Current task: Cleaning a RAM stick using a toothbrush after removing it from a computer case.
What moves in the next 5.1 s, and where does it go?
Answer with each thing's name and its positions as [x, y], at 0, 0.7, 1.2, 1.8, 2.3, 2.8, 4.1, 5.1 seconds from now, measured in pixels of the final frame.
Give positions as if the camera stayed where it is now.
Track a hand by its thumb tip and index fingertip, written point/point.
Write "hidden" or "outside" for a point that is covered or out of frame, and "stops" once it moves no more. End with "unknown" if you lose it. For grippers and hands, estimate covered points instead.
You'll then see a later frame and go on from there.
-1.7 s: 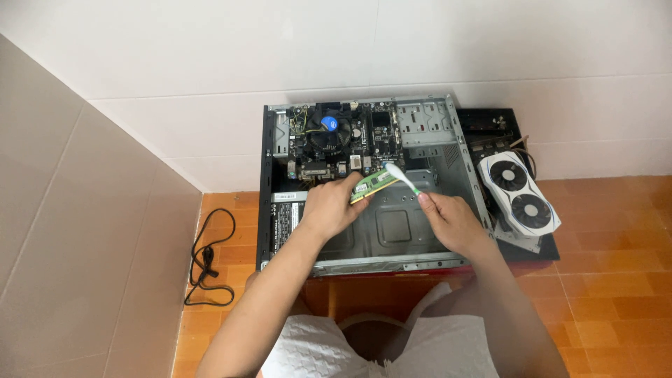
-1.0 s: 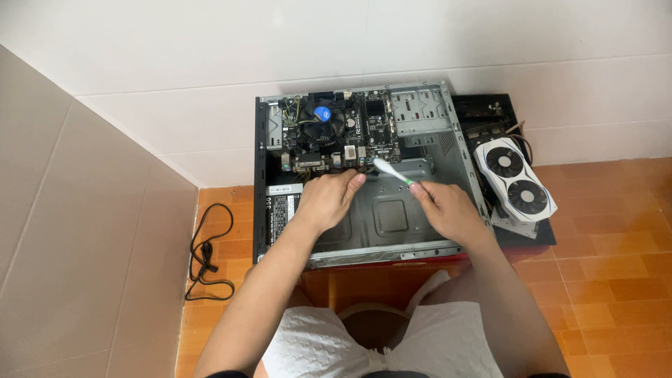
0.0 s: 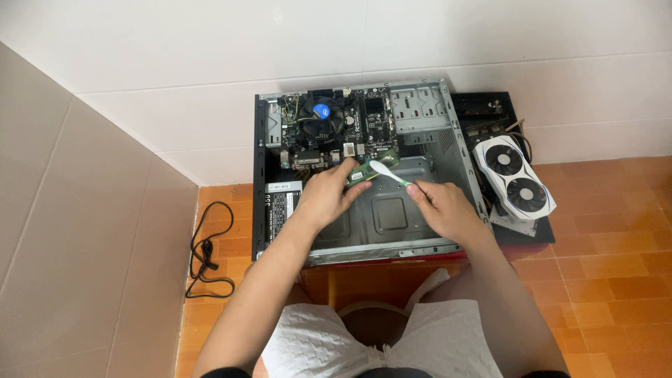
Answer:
green RAM stick: [371, 169] [367, 163] [364, 157] [370, 161] [369, 158] [372, 165] [373, 159] [389, 195]
white and green toothbrush: [399, 180] [409, 166] [414, 161] [403, 175] [404, 173] [403, 177] [414, 163] [406, 187]
left hand: [368, 185]/[357, 172] [361, 178]/[357, 167] [358, 179]/[351, 164] [361, 181]/[354, 165] [359, 176]/[358, 167] [366, 181]/[364, 158] [364, 177]/[363, 156] [374, 196]/[376, 187]
right hand: [411, 184]/[425, 212] [420, 175]/[430, 206] [426, 174]/[433, 202] [411, 182]/[423, 211] [415, 179]/[426, 207] [414, 182]/[423, 209] [425, 172]/[433, 203] [407, 195]/[412, 202]

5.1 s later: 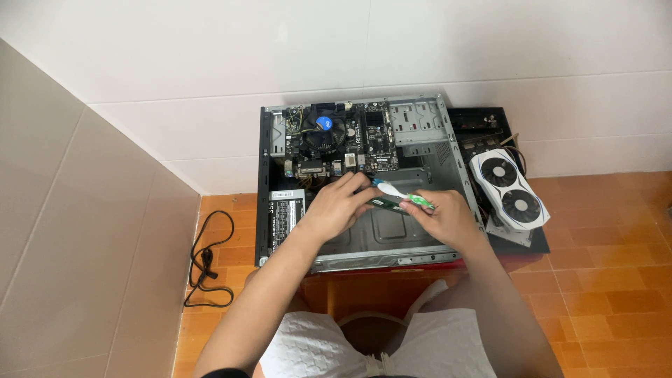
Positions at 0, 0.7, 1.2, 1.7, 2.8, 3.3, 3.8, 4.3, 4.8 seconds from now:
green RAM stick: [388, 204] [384, 203] [387, 200] [385, 199] [371, 177] stops
white and green toothbrush: [404, 196] [400, 196] [401, 197] [402, 193] [408, 175] [407, 179] [404, 181] [401, 182] [396, 190]
left hand: [373, 204]/[376, 196] [371, 201]/[366, 199] [371, 202]/[367, 189] [378, 203]/[373, 187] [366, 194]/[355, 182] [366, 198]/[358, 184] [363, 189]/[358, 183] [364, 189]/[357, 186] [365, 197]/[357, 185]
right hand: [406, 204]/[411, 211] [402, 206]/[399, 210] [400, 212]/[400, 209] [404, 205]/[405, 195] [416, 188]/[425, 214] [417, 190]/[427, 218] [415, 187]/[427, 218] [413, 190]/[423, 221] [407, 196]/[421, 224]

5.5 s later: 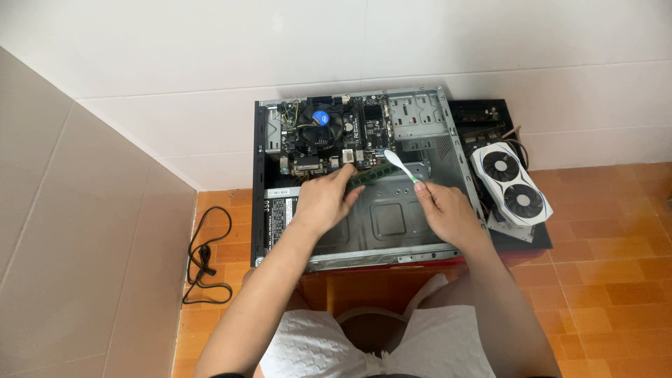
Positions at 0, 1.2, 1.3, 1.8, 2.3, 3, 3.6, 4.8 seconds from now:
green RAM stick: [372, 173] [368, 166] [367, 169] [371, 177] [367, 170] [370, 170] [373, 178] [385, 185]
white and green toothbrush: [407, 171] [410, 171] [408, 174] [403, 180] [406, 176] [397, 184] [407, 172] [413, 173]
left hand: [358, 192]/[354, 177] [360, 181]/[351, 178] [363, 182]/[354, 177] [364, 193]/[358, 175] [365, 187]/[351, 175] [364, 188]/[350, 178] [360, 198]/[357, 177] [332, 300]/[321, 243]
right hand: [419, 184]/[429, 214] [420, 183]/[431, 213] [417, 184]/[428, 214] [410, 188]/[423, 218] [411, 188]/[426, 215] [407, 191]/[423, 218] [415, 184]/[426, 212] [412, 186]/[428, 203]

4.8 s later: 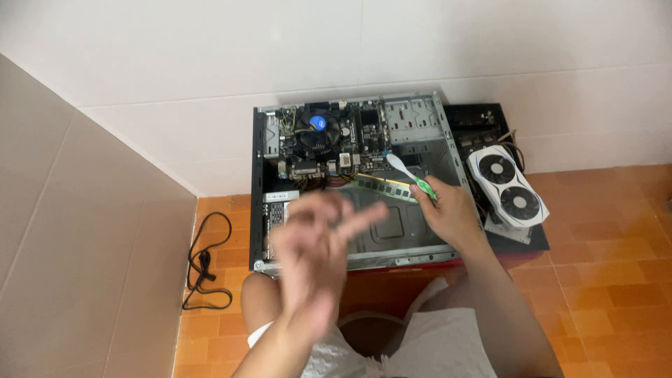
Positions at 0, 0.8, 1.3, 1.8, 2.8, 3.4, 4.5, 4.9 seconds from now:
green RAM stick: [385, 188] [383, 191] [383, 193] [386, 208] [374, 192] [365, 179] stops
white and green toothbrush: [413, 176] [410, 178] [410, 180] [407, 188] [409, 181] [407, 176] [402, 186] [411, 174]
left hand: [332, 294]/[321, 240] [284, 359]/[270, 336] [270, 339]/[247, 312] [383, 224]/[381, 185] [362, 216]/[359, 197] [361, 197]/[353, 189] [368, 204]/[354, 197] [359, 202]/[353, 192]
right hand: [412, 189]/[427, 206] [412, 189]/[423, 205] [411, 192]/[426, 208] [410, 197]/[422, 214] [411, 196]/[418, 190] [411, 189]/[422, 213] [408, 194]/[424, 219] [417, 187]/[429, 214]

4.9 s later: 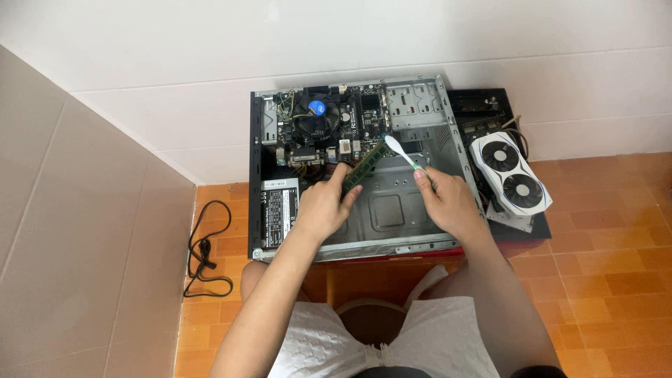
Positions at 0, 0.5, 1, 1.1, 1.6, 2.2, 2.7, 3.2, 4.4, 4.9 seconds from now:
green RAM stick: [364, 167] [362, 163] [363, 158] [360, 158] [361, 161] [360, 164] [360, 160] [365, 154] [383, 195] [383, 200]
white and green toothbrush: [410, 160] [400, 169] [396, 173] [405, 165] [409, 159] [404, 166] [405, 163] [396, 174] [395, 193] [396, 195]
left hand: [357, 189]/[350, 179] [352, 174]/[359, 165] [354, 175]/[348, 164] [356, 177]/[345, 163] [357, 183]/[348, 169] [356, 181]/[350, 170] [346, 172]/[352, 155] [351, 177]/[347, 145] [370, 203]/[376, 167] [375, 208]/[382, 175]
right hand: [416, 173]/[429, 201] [408, 178]/[425, 203] [405, 184]/[421, 209] [411, 179]/[424, 203] [416, 174]/[426, 199] [412, 176]/[424, 203] [412, 175]/[425, 201] [405, 182]/[419, 206] [394, 209]/[392, 197] [397, 202]/[399, 204]

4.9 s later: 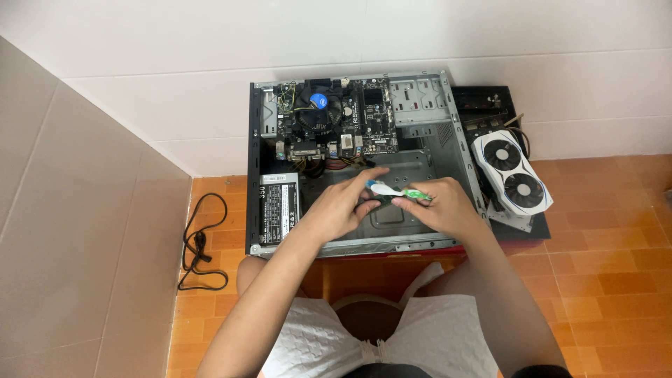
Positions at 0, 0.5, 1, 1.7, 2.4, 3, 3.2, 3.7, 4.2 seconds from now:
green RAM stick: [385, 197] [383, 186] [370, 158] [367, 165] [370, 160] [370, 172] stops
white and green toothbrush: [399, 192] [417, 174] [391, 178] [402, 166] [413, 154] [397, 174] [399, 169] [396, 173] [401, 169]
left hand: [377, 205]/[385, 171] [371, 203]/[376, 180] [360, 185]/[357, 162] [362, 183]/[355, 167] [359, 178]/[358, 170] [364, 189]/[360, 169] stops
right hand: [399, 200]/[401, 202] [410, 184]/[424, 198] [402, 185]/[412, 207] [411, 177]/[423, 205] [421, 169]/[427, 197] [407, 181]/[421, 207] stops

